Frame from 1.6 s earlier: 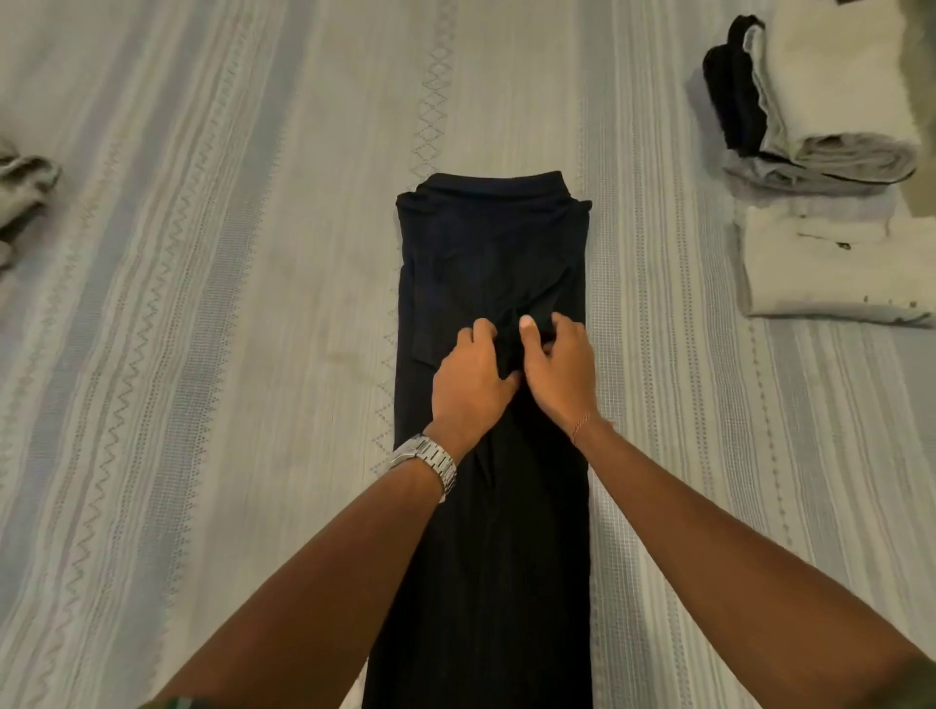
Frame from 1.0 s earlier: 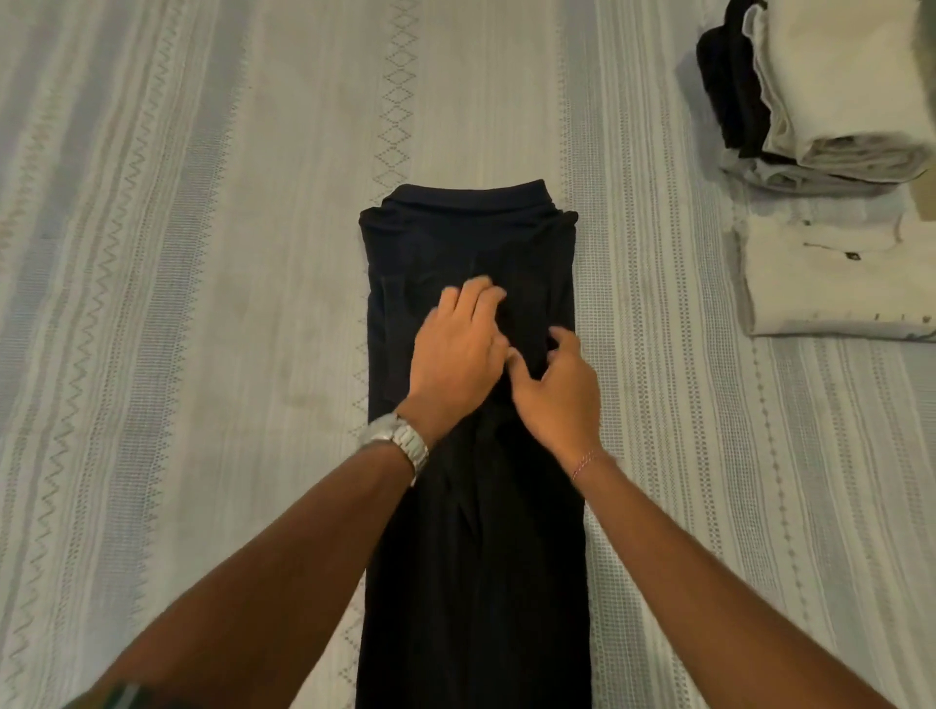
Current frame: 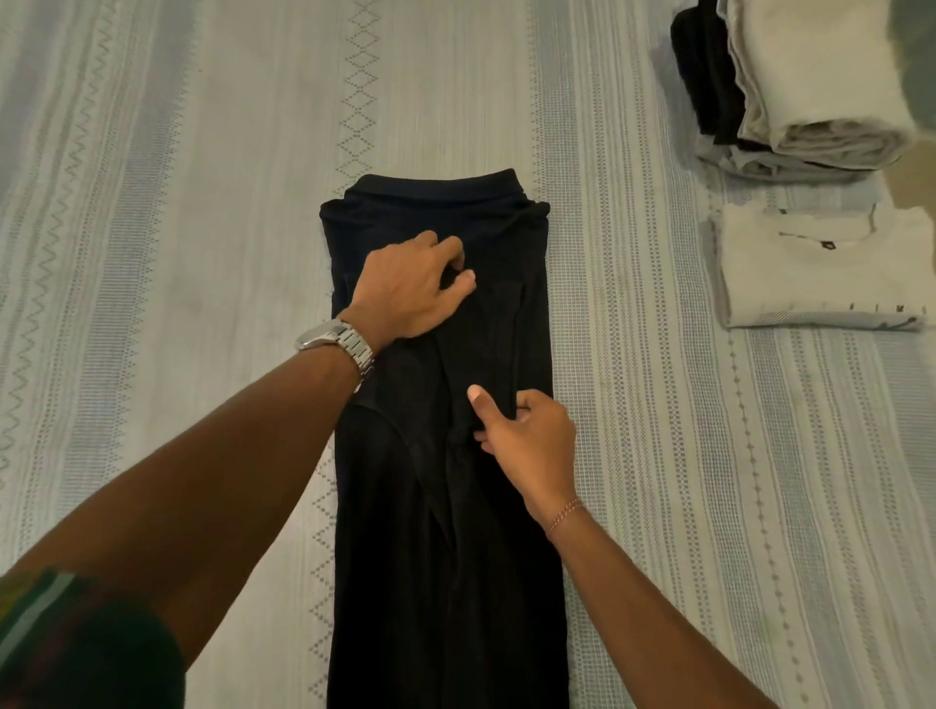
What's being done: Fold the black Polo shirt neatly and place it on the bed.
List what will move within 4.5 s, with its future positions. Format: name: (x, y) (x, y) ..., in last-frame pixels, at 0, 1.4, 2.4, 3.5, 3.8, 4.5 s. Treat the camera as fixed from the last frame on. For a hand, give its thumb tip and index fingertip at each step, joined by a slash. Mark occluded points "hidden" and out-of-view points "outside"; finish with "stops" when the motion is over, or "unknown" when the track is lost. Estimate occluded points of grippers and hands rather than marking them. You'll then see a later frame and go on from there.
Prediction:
black polo shirt: (443, 456) (445, 469) (448, 449) (447, 475) (446, 509) (438, 588)
left hand: (474, 269)/(452, 259) (480, 344)/(476, 290) (331, 208)/(324, 212) (459, 379)/(440, 331) (473, 539)/(437, 469) outside
right hand: (476, 386)/(489, 414) (478, 382)/(508, 335) (527, 222)/(538, 219) (451, 386)/(465, 332) (460, 531)/(474, 471) outside

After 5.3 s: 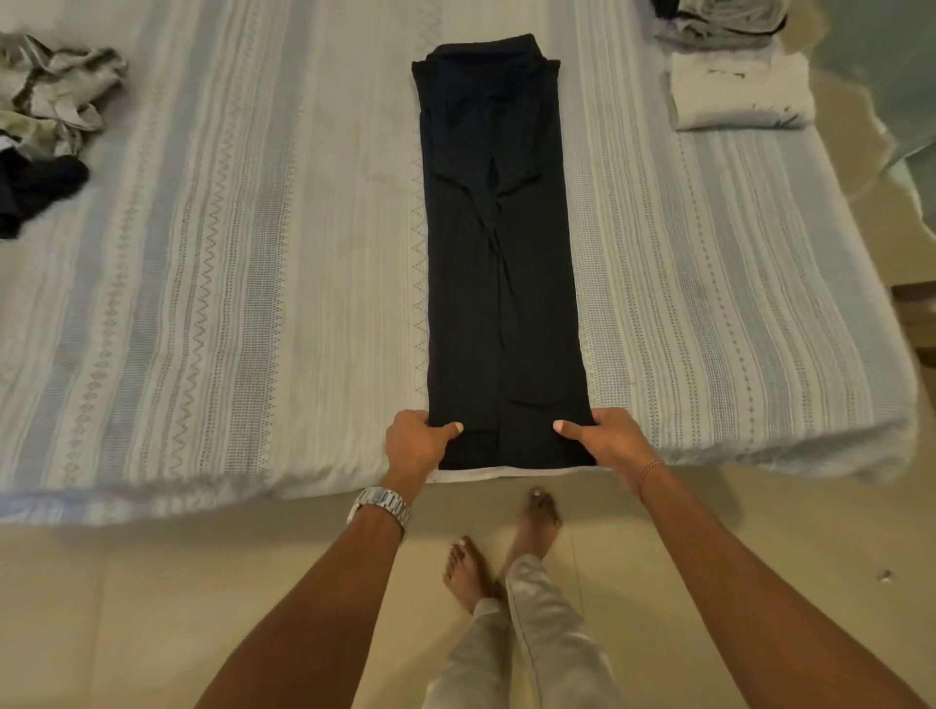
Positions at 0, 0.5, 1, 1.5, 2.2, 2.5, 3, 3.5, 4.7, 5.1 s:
black polo shirt: (499, 246) (502, 271) (501, 232) (498, 216) (496, 211) (497, 213) (500, 262) (501, 259) (496, 195) (495, 204)
left hand: (459, 421)/(443, 433) (460, 480)/(446, 469) (453, 343)/(463, 357) (436, 286)/(434, 298) (438, 290)/(422, 307) (437, 311)/(433, 343) (435, 375)/(417, 372) (442, 414)/(445, 384) (443, 227)/(439, 229) (436, 241)/(427, 261)
right hand: (553, 422)/(563, 427) (574, 475)/(591, 466) (582, 332)/(565, 340) (568, 270)/(561, 277) (561, 289)/(574, 309) (561, 319)/(572, 345) (573, 383)/(572, 361) (593, 401)/(576, 380) (573, 225)/(575, 234) (564, 231)/(571, 254)

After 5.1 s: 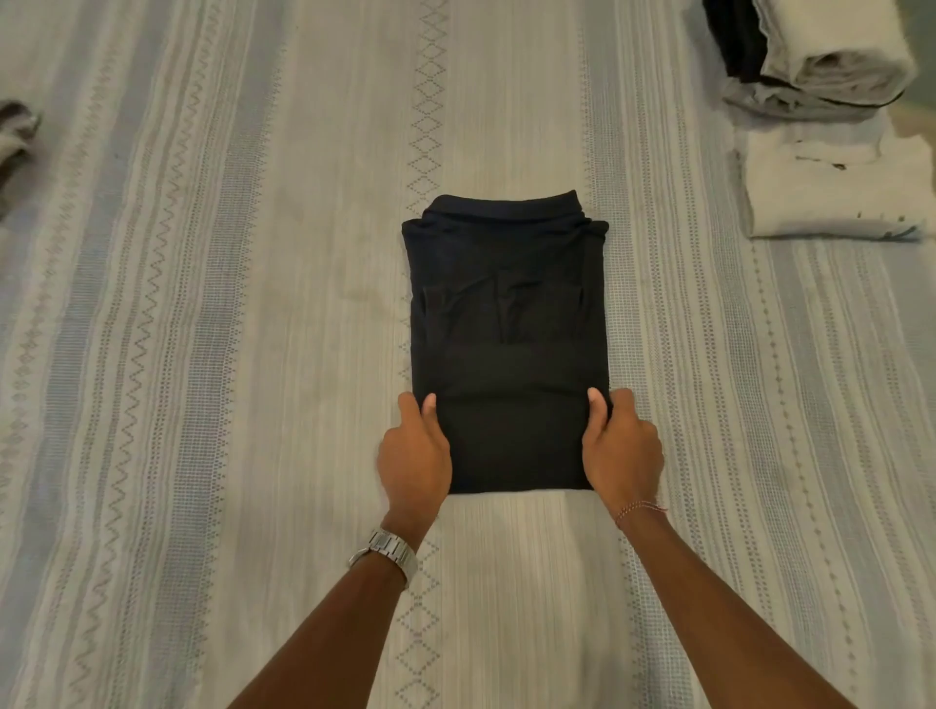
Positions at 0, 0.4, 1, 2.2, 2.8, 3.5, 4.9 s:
black polo shirt: (509, 345) (508, 343) (507, 345) (531, 423) (521, 370) stops
left hand: (428, 398)/(417, 411) (491, 398)/(483, 353) (496, 411)/(450, 348) (448, 456)/(444, 453) (422, 308)/(421, 326) (504, 355)/(488, 303) (454, 336)/(445, 344)
right hand: (601, 392)/(607, 413) (536, 380)/(542, 339) (562, 379)/(580, 338) (648, 466)/(647, 441) (618, 314)/(622, 334) (529, 345)/(541, 300) (439, 377)/(482, 327)

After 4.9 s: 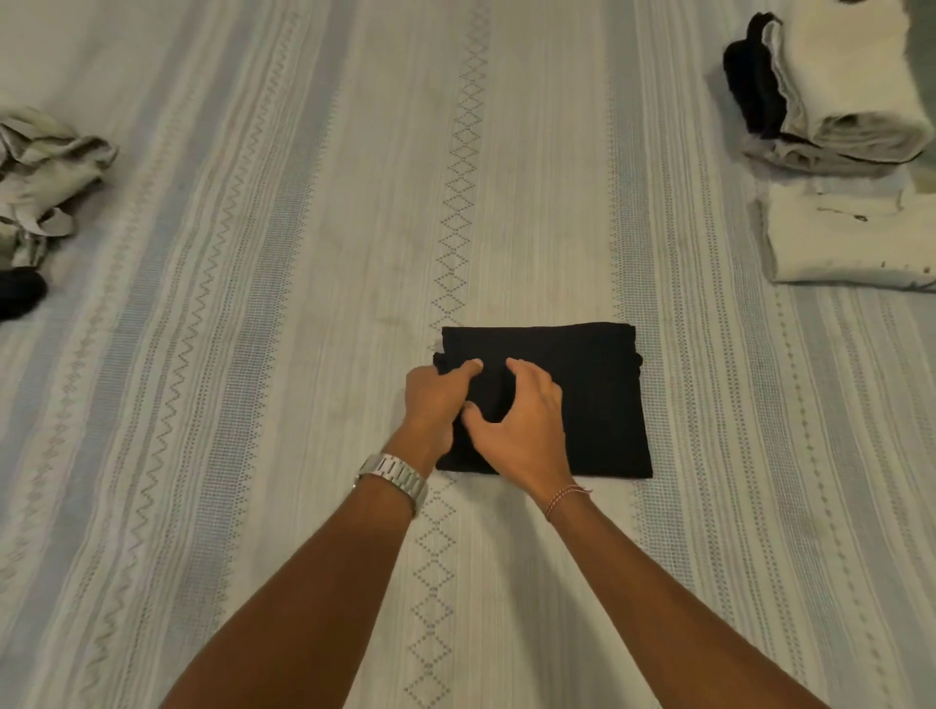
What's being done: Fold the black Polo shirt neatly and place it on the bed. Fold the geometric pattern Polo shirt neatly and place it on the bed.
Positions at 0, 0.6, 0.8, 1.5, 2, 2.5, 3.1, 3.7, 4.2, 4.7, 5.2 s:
black polo shirt: (541, 401) (546, 353) (551, 402) (546, 445) (546, 434) (548, 445) (785, 327) (817, 258) (825, 256) (848, 247) (848, 247)
left hand: (481, 364)/(472, 372) (420, 334)/(466, 359) (442, 338)/(473, 361) (449, 380)/(452, 383) (450, 369)/(448, 385) (484, 367)/(484, 393) (775, 250)/(750, 267) (804, 194)/(755, 218) (849, 234)/(806, 196) (788, 200)/(737, 148) (295, 239)/(264, 155)
right hand: (466, 402)/(509, 356) (593, 307)/(579, 296) (642, 367)/(622, 362) (674, 403)/(664, 400) (666, 395)/(667, 395) (634, 405)/(635, 404) outside/(924, 283) outside (903, 226)/(904, 204) (834, 204)/(842, 157) (414, 223)/(425, 154)

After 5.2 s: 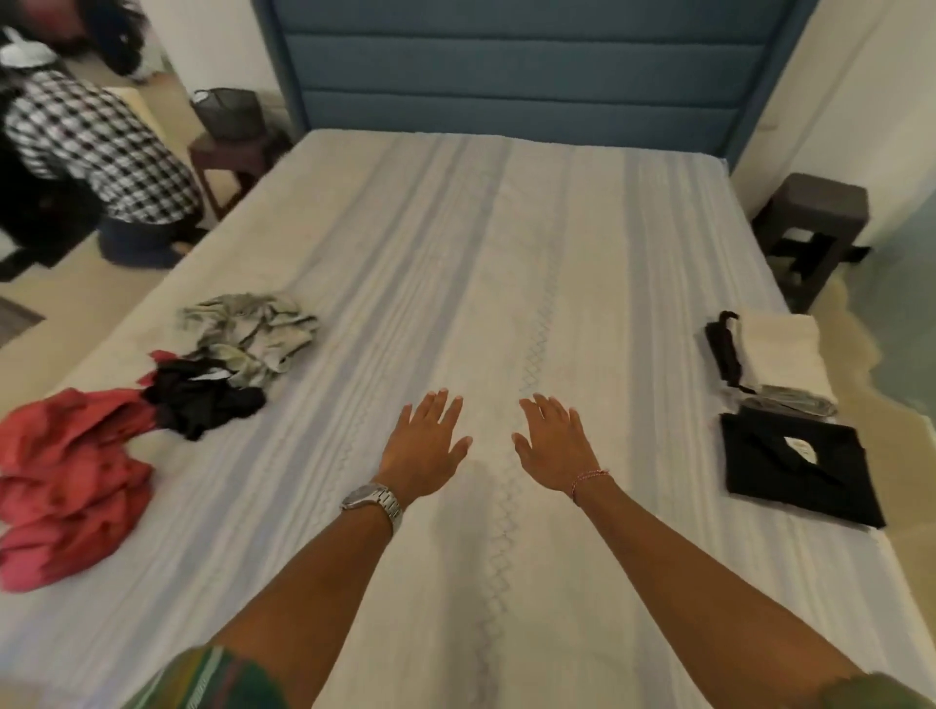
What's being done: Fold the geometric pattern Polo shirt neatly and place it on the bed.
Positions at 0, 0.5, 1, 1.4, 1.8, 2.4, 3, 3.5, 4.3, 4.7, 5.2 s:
geometric pattern polo shirt: (252, 333) (252, 333) (252, 333) (252, 333) (254, 337) (255, 359) (389, 369) (492, 320) (646, 367) (619, 355) (614, 316)
left hand: (467, 433)/(455, 391) (257, 455)/(242, 426) (258, 451)/(237, 405) (287, 483)/(264, 415) (287, 484)/(263, 418) (260, 357)/(238, 354) (345, 231)/(325, 251) (637, 68)/(553, 165) (715, 90)/(707, 95) outside outside
right hand: (517, 430)/(523, 397) (318, 428)/(321, 401) (265, 398)/(266, 377) (260, 378)/(245, 355) (271, 361)/(269, 359) (231, 316)/(235, 319) (367, 281)/(387, 227) (576, 366)/(583, 318) outside outside outside

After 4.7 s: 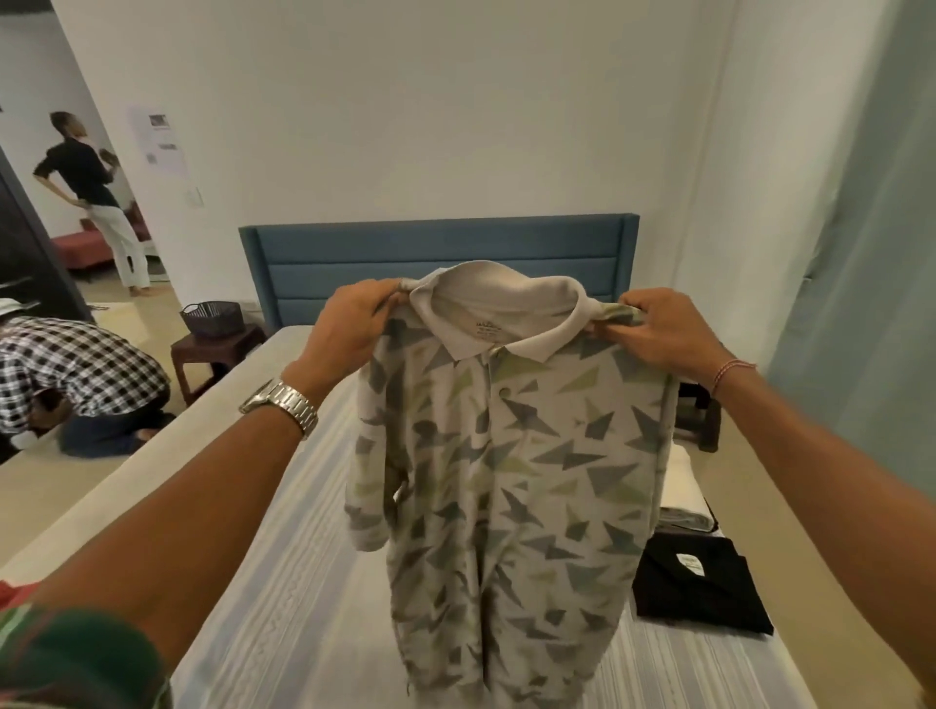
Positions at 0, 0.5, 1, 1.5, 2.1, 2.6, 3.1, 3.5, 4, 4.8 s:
geometric pattern polo shirt: (509, 490) (477, 457) (490, 465) (503, 435) (489, 425) (515, 448) (485, 563) (472, 578) (496, 707) (506, 694)
left hand: (399, 292)/(412, 293) (387, 273)/(389, 283) (388, 310)/(360, 304) (351, 232)/(364, 242) (381, 226)/(375, 222) (418, 288)/(420, 302) (395, 474)/(398, 471) (364, 498)/(370, 486) (430, 567)/(425, 560) (463, 591)/(467, 604)
right hand: (586, 319)/(612, 332) (594, 348)/(598, 341) (620, 269)/(655, 296) (612, 229)/(666, 276) (610, 269)/(608, 304) (627, 265)/(603, 284) (602, 485)/(579, 498) (627, 479)/(589, 498) (565, 574)/(572, 564) (539, 607)/(547, 625)

